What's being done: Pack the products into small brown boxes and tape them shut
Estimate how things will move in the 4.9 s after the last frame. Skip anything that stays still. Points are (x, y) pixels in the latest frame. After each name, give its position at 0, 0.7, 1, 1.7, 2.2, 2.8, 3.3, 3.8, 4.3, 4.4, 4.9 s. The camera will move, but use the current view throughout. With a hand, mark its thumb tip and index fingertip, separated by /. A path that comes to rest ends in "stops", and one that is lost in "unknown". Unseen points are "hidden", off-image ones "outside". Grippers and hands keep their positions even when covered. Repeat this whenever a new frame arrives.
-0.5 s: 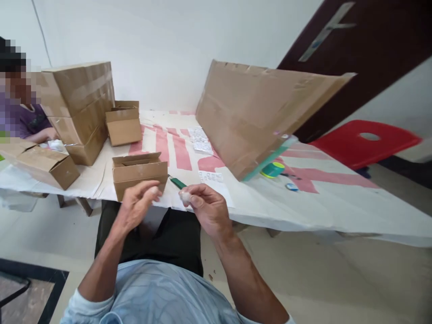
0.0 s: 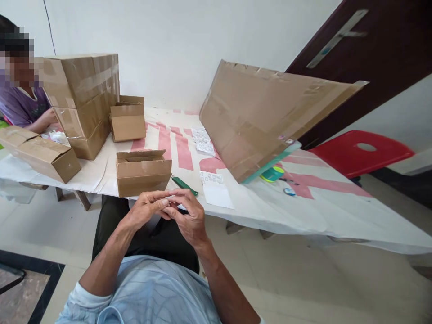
small open brown cardboard box: (144, 174) (144, 174) (144, 174) (144, 174) (142, 168) (152, 175) (163, 178) (172, 176) (131, 168) (126, 168) (133, 173)
crumpled wad of clear tape: (173, 204) hidden hidden hidden (248, 183) (240, 188) (225, 196) stops
left hand: (172, 200)/(178, 194) (196, 219)/(194, 180) (200, 207)/(197, 170) (161, 157)/(151, 136) (132, 181)/(124, 160) (136, 194)/(122, 161) (158, 204)/(149, 169) (167, 209)/(157, 168) (120, 194)/(109, 161) (115, 191)/(104, 160) (125, 199)/(116, 164)
right hand: (165, 204)/(166, 203) (195, 182)/(171, 169) (195, 184)/(172, 168) (204, 182)/(199, 178) (244, 186)/(243, 180) (208, 171)/(204, 168) (165, 174)/(159, 172) (187, 167)/(180, 168) (164, 165)/(157, 167) (159, 165)/(154, 167) (146, 169)/(139, 166)

